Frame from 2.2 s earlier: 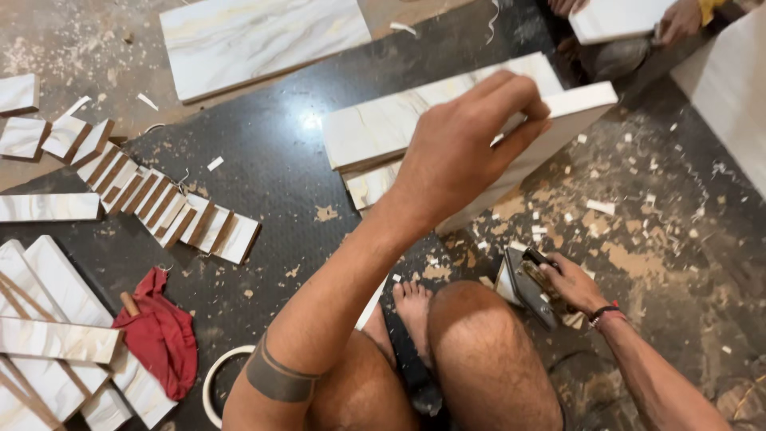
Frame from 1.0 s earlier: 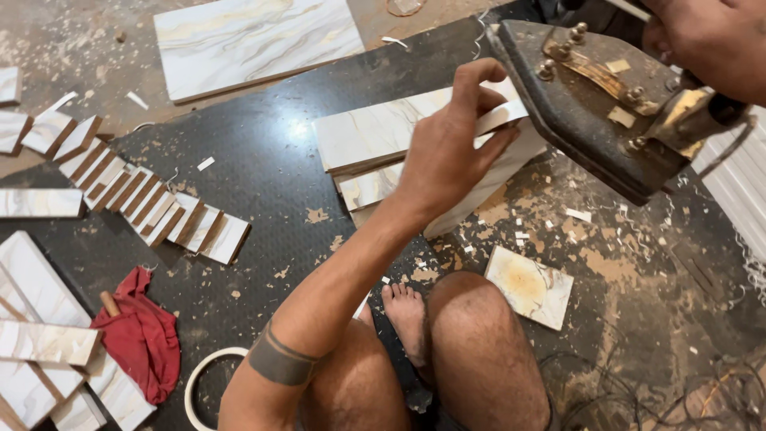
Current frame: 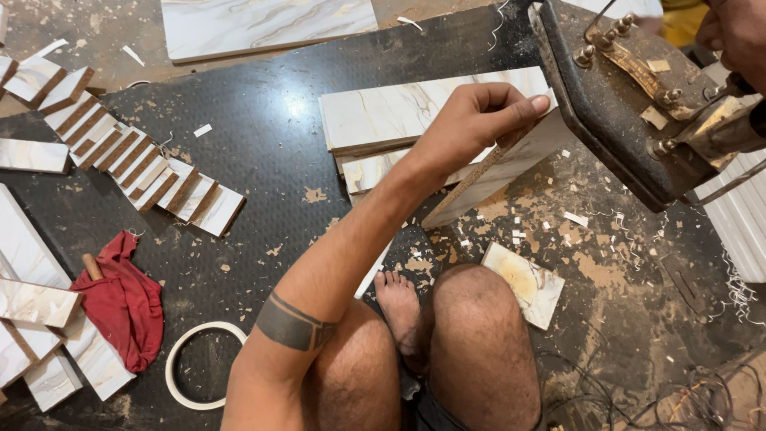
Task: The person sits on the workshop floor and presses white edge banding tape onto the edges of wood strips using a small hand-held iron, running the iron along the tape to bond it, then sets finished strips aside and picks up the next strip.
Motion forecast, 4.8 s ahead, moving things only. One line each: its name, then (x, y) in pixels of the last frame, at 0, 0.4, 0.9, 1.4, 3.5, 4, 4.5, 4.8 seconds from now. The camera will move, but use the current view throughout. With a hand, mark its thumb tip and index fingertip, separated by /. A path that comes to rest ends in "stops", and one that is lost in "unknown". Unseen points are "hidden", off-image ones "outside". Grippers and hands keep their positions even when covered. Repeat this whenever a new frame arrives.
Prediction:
small hand-held iron: (634, 108) (636, 107) (637, 116) (635, 130) (539, 295) stops
marble-patterned wood strip: (503, 168) (505, 173) (519, 187) (507, 188) (560, 174) (529, 201) (559, 209) (565, 229)
loose length of white edge banding tape: (373, 271) (344, 278) (306, 289) (268, 299) stops
left hand: (544, 106)/(526, 132) (545, 105)/(528, 129) (568, 94)/(542, 100) (538, 165)/(517, 131) (570, 151)/(558, 123) (560, 173)/(540, 156) (583, 216)/(551, 201) (540, 244)/(521, 222)
right hand: outside/(684, 33) (684, 1)/(672, 38) (686, 18)/(671, 46) (655, 67)/(645, 83) (549, 240)/(553, 224) (535, 119)/(529, 65) (544, 139)/(539, 99) (620, 194)/(616, 172)

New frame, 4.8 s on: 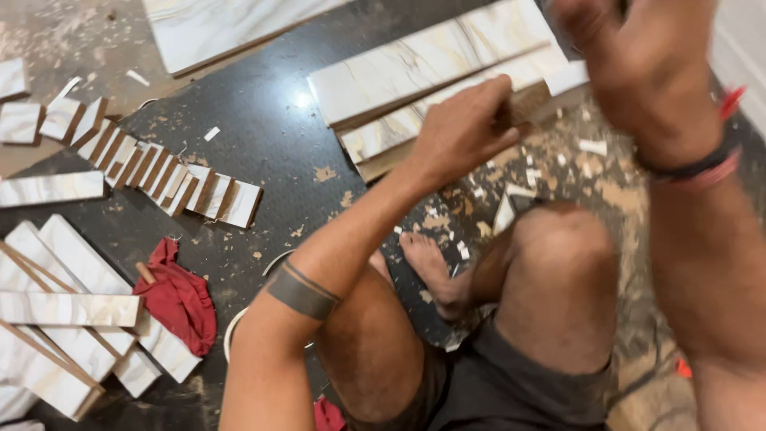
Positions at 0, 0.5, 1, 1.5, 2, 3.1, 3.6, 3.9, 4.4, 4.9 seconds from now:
marble-patterned wood strip: (545, 102) (501, 180) (463, 248) (430, 308) (421, 251) (409, 266) (424, 264) (417, 265) (410, 269) (410, 276)
flat metal scraper blade: hidden hidden hidden hidden hidden (566, 288) (563, 286) (561, 279) (548, 227) (596, 182)
right hand: (560, 7)/(571, 5) (694, 238)/(691, 187) unknown

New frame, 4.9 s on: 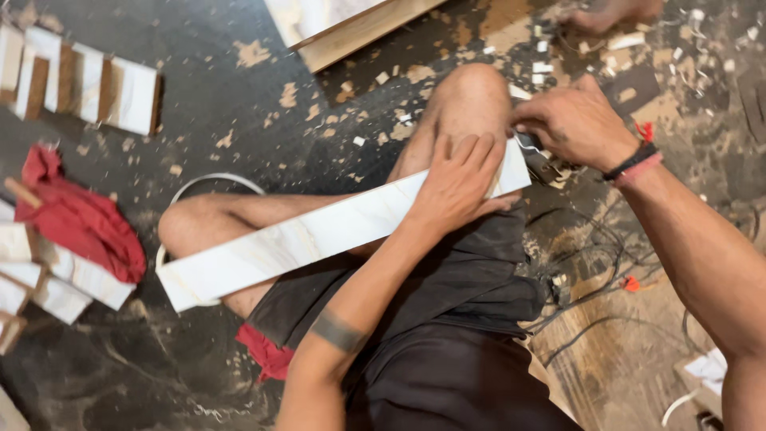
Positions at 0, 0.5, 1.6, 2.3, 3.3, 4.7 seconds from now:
marble-patterned wood strip: (347, 224) (333, 249) (297, 284) (336, 301) (391, 299) (437, 220)
flat metal scraper blade: (604, 102) (624, 107) (555, 134) (371, 129) (257, 140) (624, 222)
left hand: (501, 201)/(489, 139) (170, 269)/(155, 259) (210, 225)/(154, 189) (326, 236)/(265, 195) (357, 230)/(307, 196) (278, 182)/(286, 172)
right hand: (525, 129)/(516, 123) (545, 140)/(536, 134) (485, 181)/(478, 178) (310, 180)/(302, 184) (286, 246)/(270, 255) (517, 240)/(539, 176)

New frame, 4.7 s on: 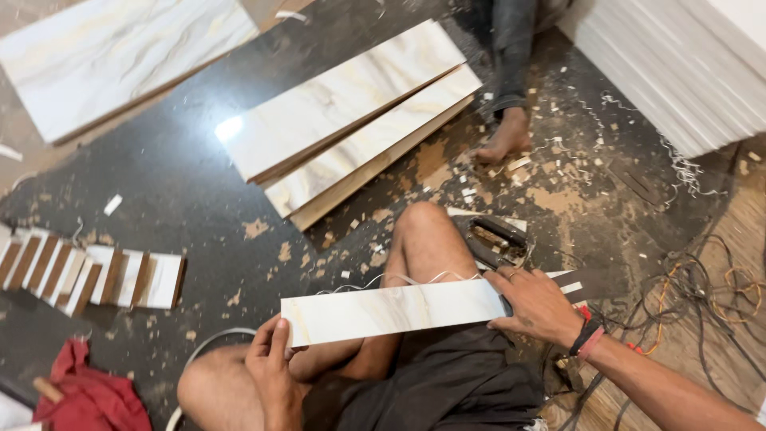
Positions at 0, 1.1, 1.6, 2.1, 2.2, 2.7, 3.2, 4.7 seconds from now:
marble-patterned wood strip: (401, 309) (624, 190) stops
marble-patterned wood strip: (377, 138) (377, 138) (389, 138) (401, 264) (415, 299) (362, 372) (371, 374) (381, 376)
flat metal scraper blade: (563, 287) (527, 175) (406, 120) (464, 227) (482, 262) (478, 403) (542, 370) (521, 269)
left hand: (281, 322)/(286, 313) (345, 331)/(345, 322) (341, 362)/(343, 354) (335, 353)/(309, 318) (336, 363)/(316, 330) outside (467, 342)/(435, 288) (469, 333)/(442, 284)
right hand: (490, 326)/(487, 269) (462, 158)/(468, 146) (354, 148)/(332, 124) (413, 263)/(395, 240) (420, 305)/(402, 272) (468, 385)/(475, 395) (538, 328)/(528, 324) (509, 251)/(509, 253)

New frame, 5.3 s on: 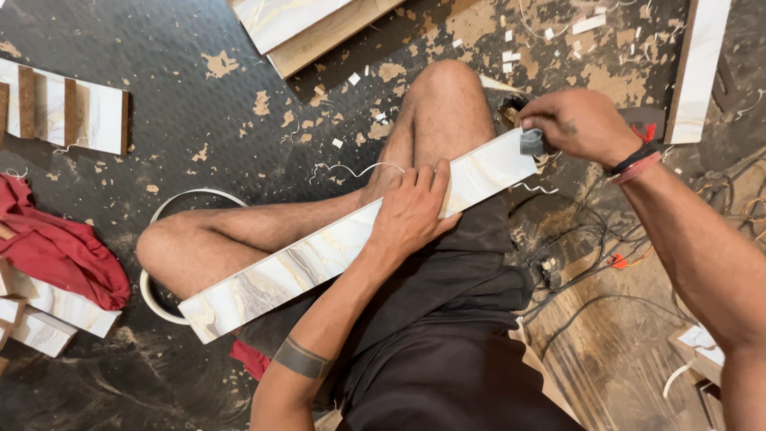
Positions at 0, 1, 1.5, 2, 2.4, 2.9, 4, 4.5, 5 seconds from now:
marble-patterned wood strip: (359, 235) (353, 230) (321, 235) (263, 340) (248, 368) (265, 363) (269, 339) (495, 77) outside
flat metal scraper blade: (539, 141) (635, 110) (494, 179) (344, 118) (285, 102) (233, 81) (402, 168) (580, 136) outside
left hand: (458, 216)/(442, 162) (187, 279)/(156, 275) (198, 261)/(136, 246) (278, 244)/(199, 194) (289, 238)/(222, 205) (310, 229)/(260, 207) (295, 223)/(261, 195) (278, 218)/(256, 186) (315, 220)/(304, 198)
right hand: (532, 121)/(525, 117) (548, 143)/(540, 138) (480, 173)/(473, 170) (283, 186)/(275, 187) (227, 182)/(220, 180) (214, 193)/(208, 196) (382, 198)/(362, 114) (543, 158)/(578, 90) outside

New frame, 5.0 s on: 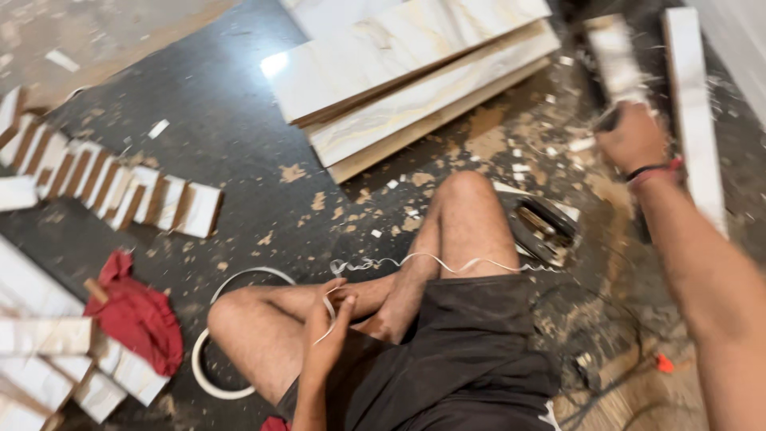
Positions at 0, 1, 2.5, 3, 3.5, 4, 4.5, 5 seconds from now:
marble-patterned wood strip: (622, 84) (644, 184) stops
marble-patterned wood strip: (433, 93) (490, 145) (378, 323) (379, 319) (378, 317) (377, 319) (385, 319) (386, 320)
flat metal scraper blade: (608, 121) (484, 169) (552, 318) (570, 307) (576, 273) (561, 273) (560, 246) (557, 235)
left hand: (350, 299)/(342, 280) (310, 306)/(307, 288) (480, 305)/(460, 252) (469, 298)/(458, 245) (470, 298)/(457, 246) (472, 301)/(458, 247) stops
right hand: (587, 126)/(608, 110) (426, 179)/(401, 154) (553, 271)/(549, 271) (539, 258)/(541, 264) (542, 249)/(547, 248) (543, 244)/(543, 242) (541, 223)/(539, 220) (539, 220)/(535, 215)

